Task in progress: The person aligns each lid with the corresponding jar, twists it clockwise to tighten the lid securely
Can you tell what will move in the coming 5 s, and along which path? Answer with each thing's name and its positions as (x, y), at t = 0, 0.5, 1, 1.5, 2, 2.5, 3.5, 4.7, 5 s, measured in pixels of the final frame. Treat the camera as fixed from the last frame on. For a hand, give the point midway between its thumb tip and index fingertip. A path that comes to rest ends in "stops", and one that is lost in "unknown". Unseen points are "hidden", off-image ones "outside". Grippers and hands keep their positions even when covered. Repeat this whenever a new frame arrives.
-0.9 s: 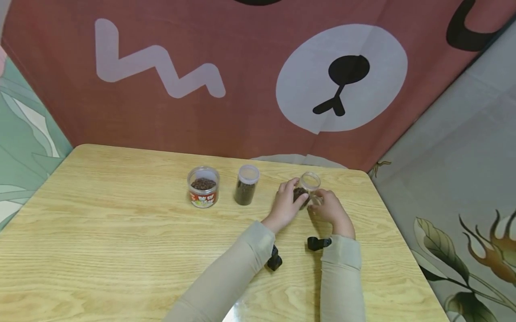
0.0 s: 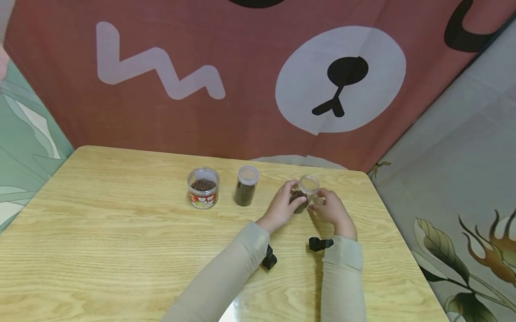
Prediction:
tall clear jar of dark contents: (303, 194) (302, 198) (299, 204) (294, 209) (285, 213) (278, 220) (271, 224) (266, 227) (265, 227)
translucent round plastic lid: (315, 200) (317, 197) (317, 193) (316, 188) (316, 184) (309, 185) (301, 183) (287, 195) (278, 203)
left hand: (304, 189) (304, 193) (300, 198) (295, 203) (286, 208) (279, 213) (270, 216) (266, 218) (265, 218)
right hand: (314, 200) (316, 193) (319, 189) (317, 185) (315, 181) (314, 185) (305, 186) (283, 196) (276, 203)

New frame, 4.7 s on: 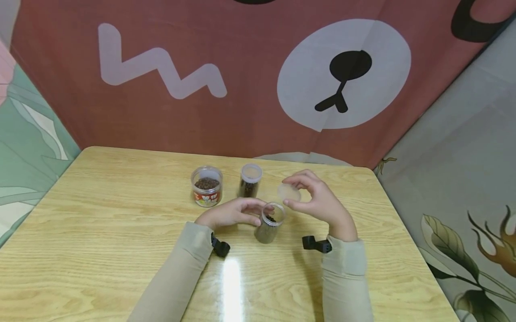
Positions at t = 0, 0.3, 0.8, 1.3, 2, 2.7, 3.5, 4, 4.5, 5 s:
translucent round plastic lid: (289, 193) (281, 200) (274, 209) stops
right hand: (286, 193) (279, 201) (271, 209) (271, 213) (270, 216) (273, 210) stops

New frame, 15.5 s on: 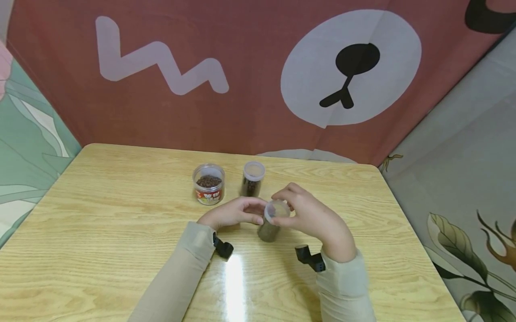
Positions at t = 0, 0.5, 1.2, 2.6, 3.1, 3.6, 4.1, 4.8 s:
tall clear jar of dark contents: (270, 226) (271, 226) (270, 226) (275, 221) (279, 215) (283, 205) (289, 196) (291, 189)
translucent round plastic lid: (277, 212) (278, 212) (277, 212) (281, 207) (285, 200) (289, 191) (295, 182) (296, 175)
left hand: (271, 216) (271, 216) (272, 216) (273, 213) (278, 207) (282, 199) (287, 190) (287, 183)
right hand: (274, 211) (273, 209) (275, 213) (286, 214) (289, 207) (292, 198) (297, 190) (299, 184)

